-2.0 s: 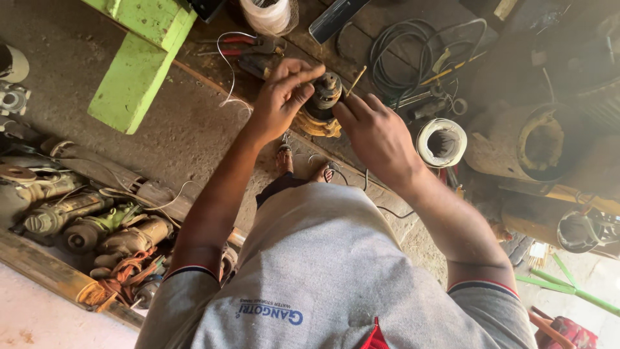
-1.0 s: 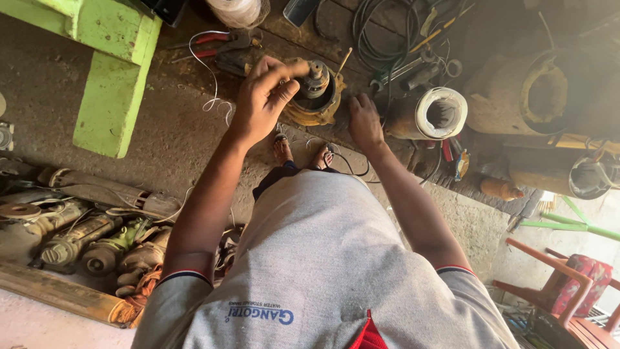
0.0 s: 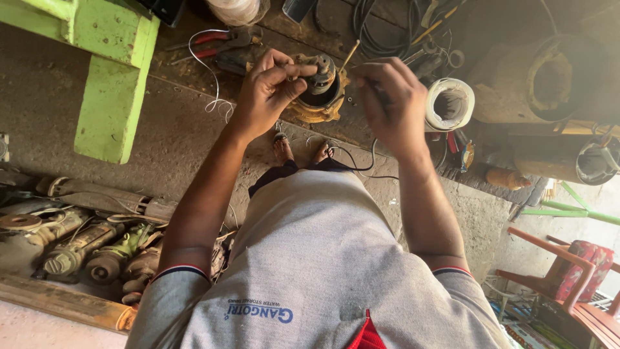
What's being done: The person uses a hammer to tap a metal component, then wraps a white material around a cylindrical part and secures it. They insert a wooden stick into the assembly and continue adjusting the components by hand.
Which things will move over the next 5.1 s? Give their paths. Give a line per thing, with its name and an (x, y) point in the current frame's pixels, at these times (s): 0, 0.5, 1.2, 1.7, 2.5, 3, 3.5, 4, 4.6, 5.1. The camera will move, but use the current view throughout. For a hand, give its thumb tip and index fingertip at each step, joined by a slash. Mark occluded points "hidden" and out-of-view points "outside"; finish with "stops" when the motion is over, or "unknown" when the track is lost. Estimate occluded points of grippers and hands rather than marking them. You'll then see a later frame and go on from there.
amber plastic oil bottle with nozzle: (506, 178) (506, 178) (506, 178) (506, 178) (506, 178) (506, 178) (506, 178) (506, 178) (526, 185) (563, 166)
left hand: (304, 85)/(309, 68) (300, 89)/(295, 82) (292, 107)/(283, 96) (294, 99)/(286, 92) (295, 86)/(290, 81) (309, 65)/(303, 59) (355, 131)/(355, 131) (361, 122)/(364, 114) (330, 107)/(319, 107) (342, 93)/(315, 64)
right hand: (363, 75)/(357, 67) (323, 87)/(317, 72) (372, 99)/(372, 92) (344, 109)/(349, 103) (337, 106)/(345, 100) (353, 80)/(366, 77) (369, 110)/(368, 106) (394, 134)/(395, 125) (514, 177)/(563, 185) (529, 157)/(578, 152)

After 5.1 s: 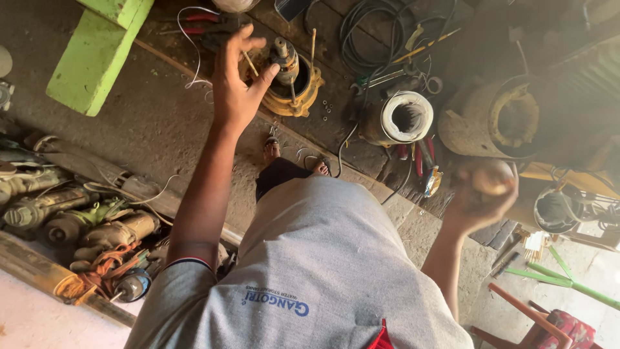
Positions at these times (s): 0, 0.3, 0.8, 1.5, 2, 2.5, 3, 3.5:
amber plastic oil bottle with nozzle: (489, 180) (378, 79) (330, 46) (332, 50) (332, 50) (336, 51) (316, 59) (338, 84)
left hand: (278, 66)/(249, 27) (292, 59)/(275, 31) (296, 54)/(288, 33) (244, 42)/(249, 38) (260, 51)/(264, 41) (251, 51)/(238, 55) (242, 26)/(231, 42) (213, 7)/(218, 15)
right hand: (461, 169)/(505, 170) (367, 98)/(389, 60) (339, 65)/(331, 22) (350, 64)/(337, 33) (349, 67)/(334, 33) (319, 75)/(339, 23) (311, 72)/(306, 42) (338, 103)/(338, 64)

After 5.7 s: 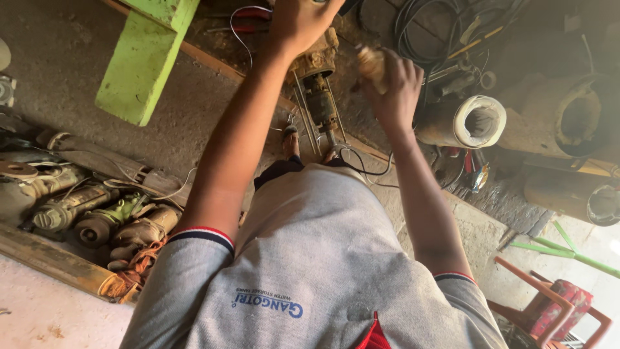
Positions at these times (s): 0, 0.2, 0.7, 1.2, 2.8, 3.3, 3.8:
rusty yellow pump housing with rotor and long studs: (314, 66) (314, 63) (311, 44) (313, 50) hidden (318, 53) (326, 67)
amber plastic oil bottle with nozzle: (373, 68) (376, 56) (378, 47) (378, 47) (353, 65) (361, 63) (384, 42)
left hand: outside/(328, 8) (351, 2)/(328, 15) outside outside unknown
right hand: (362, 81)/(381, 53) (365, 64)/(387, 42) (332, 115)/(353, 83) (335, 111)/(356, 89) (365, 75)/(353, 49) (367, 74)/(364, 49) (383, 58)/(409, 33)

